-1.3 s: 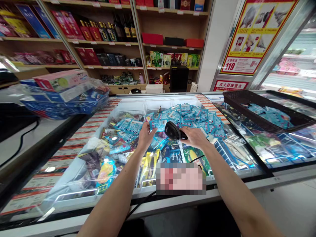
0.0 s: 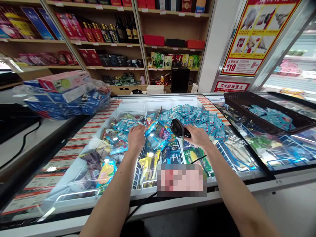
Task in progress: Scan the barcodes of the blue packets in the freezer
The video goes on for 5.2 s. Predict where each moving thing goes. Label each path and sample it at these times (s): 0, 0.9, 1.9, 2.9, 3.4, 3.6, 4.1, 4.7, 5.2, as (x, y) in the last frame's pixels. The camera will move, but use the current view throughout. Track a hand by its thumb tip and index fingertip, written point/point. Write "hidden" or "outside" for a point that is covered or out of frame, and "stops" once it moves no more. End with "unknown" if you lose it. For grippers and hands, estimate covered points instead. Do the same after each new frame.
black barcode scanner: (179, 129) (182, 125) (178, 130) (175, 131) (175, 131) (175, 131) (178, 128) (185, 122) (194, 120)
small blue packet: hidden (164, 121) (160, 124) (160, 124) (159, 124) (158, 124) (157, 123) (136, 126) hidden
left hand: (142, 134)/(148, 129) (165, 126)/(165, 122) (158, 130)/(157, 120) (157, 128)/(157, 120) unknown
right hand: (185, 136)/(185, 129) (187, 133)/(188, 126) (184, 137)/(183, 130) (182, 139)/(180, 132) (181, 139)/(181, 132) (182, 139)/(181, 132) (184, 136)/(184, 128) (191, 131)/(191, 123) (199, 129)/(199, 119)

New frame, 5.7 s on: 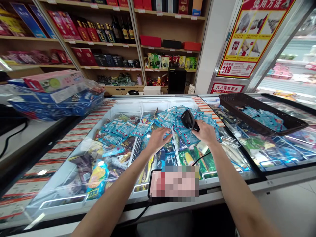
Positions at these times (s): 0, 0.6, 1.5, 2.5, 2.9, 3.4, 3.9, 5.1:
black barcode scanner: (189, 120) (189, 121) (179, 130) (177, 133) (177, 132) (176, 133) (175, 133) (179, 132)
small blue packet: (167, 126) (173, 130) (162, 128) (163, 127) (160, 125) (158, 124) (158, 125) (147, 128)
left hand: (172, 135)/(172, 131) (177, 133)/(174, 132) (158, 128)/(157, 126) (157, 129)/(158, 126) (154, 128)/(153, 124) (152, 127)/(152, 124) (152, 127)/(153, 124) (155, 132)/(156, 128)
right hand: (194, 129)/(194, 121) (193, 129)/(194, 122) (185, 138)/(184, 129) (184, 141)/(183, 133) (184, 141)/(183, 133) (184, 142)/(183, 134) (182, 142)/(180, 134) (186, 141)/(185, 132)

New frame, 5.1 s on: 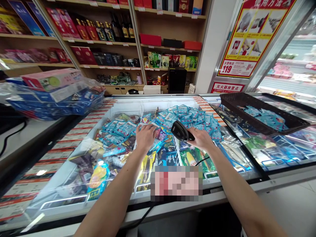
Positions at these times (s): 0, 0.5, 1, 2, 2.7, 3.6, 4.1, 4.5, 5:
small blue packet: (149, 126) (133, 127) hidden hidden hidden hidden hidden hidden hidden
small blue packet: hidden hidden (162, 126) (158, 122) (162, 124) (156, 123) (149, 126) (144, 126) (143, 126)
left hand: (157, 131)/(158, 127) (148, 129)/(149, 124) (166, 134)/(167, 132) (156, 127)/(151, 121) (159, 129)/(156, 123) (152, 127)/(147, 120) (160, 132)/(163, 130) (156, 130)/(158, 126) (164, 136)/(169, 134)

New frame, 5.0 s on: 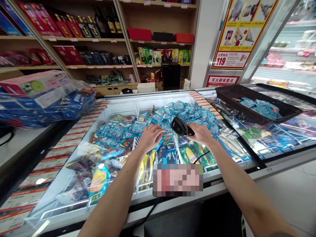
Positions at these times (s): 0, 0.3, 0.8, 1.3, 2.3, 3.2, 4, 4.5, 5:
black barcode scanner: (181, 127) (181, 127) (180, 128) (179, 129) (176, 131) (179, 128) (181, 127) (185, 122) (188, 118)
small blue packet: hidden (158, 125) (157, 125) (156, 124) (158, 124) (146, 125) (135, 126) hidden hidden
left hand: (162, 135)/(166, 132) (163, 132)/(163, 130) (159, 130)/(155, 121) (153, 125)/(149, 121) (155, 127)/(153, 126) (158, 130)/(160, 127) (149, 128)/(152, 120) (160, 119)/(159, 115) (167, 112)/(164, 105)
right hand: (188, 134)/(186, 127) (187, 135)/(186, 127) (187, 135)/(185, 128) (186, 136)/(184, 129) (183, 138)/(182, 131) (186, 136)/(184, 128) (188, 135)/(186, 127) (190, 130)/(190, 123) (192, 126)/(192, 120)

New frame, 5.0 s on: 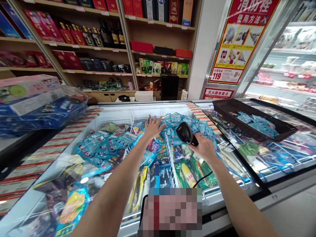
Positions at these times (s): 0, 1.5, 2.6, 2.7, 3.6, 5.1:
black barcode scanner: (186, 134) (181, 139) (179, 143) (178, 143) (176, 147) (183, 139)
small blue packet: (158, 124) (149, 134) (143, 135) (145, 135) (149, 135) hidden
left hand: (164, 125)/(162, 117) (146, 139)/(143, 132) (145, 139)/(140, 133) (145, 139)/(142, 133) (148, 140)/(146, 137) (163, 147)/(156, 138)
right hand: (191, 143)/(191, 136) (187, 149)/(186, 141) (186, 152)/(184, 143) (186, 153)/(184, 144) (184, 157)/(182, 147) (189, 148)/(188, 139)

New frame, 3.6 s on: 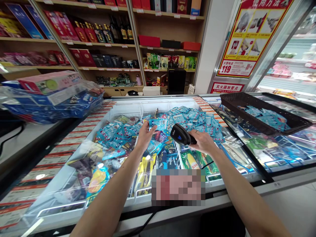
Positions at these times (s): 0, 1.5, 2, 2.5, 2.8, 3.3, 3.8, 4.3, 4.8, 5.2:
black barcode scanner: (182, 135) (189, 128) (187, 129) (186, 129) (186, 130) (186, 130) (186, 130) (183, 134) stops
small blue packet: hidden hidden (160, 131) (159, 130) (158, 130) (154, 127) (154, 126) (161, 126) stops
left hand: (157, 127)/(156, 125) (170, 135)/(164, 127) (171, 136)/(167, 130) (168, 135)/(163, 130) (164, 134)/(162, 133) (156, 128)/(153, 123) (154, 128)/(150, 123) (157, 129)/(154, 120) (158, 129)/(160, 124) (159, 129)/(162, 123)
right hand: (189, 144)/(188, 135) (194, 136)/(194, 128) (192, 138)/(192, 130) (192, 138)/(191, 131) (192, 139)/(191, 131) (191, 139)/(191, 131) (192, 139)/(191, 131) (189, 142)/(187, 132) (188, 143)/(187, 135) (189, 143)/(187, 136)

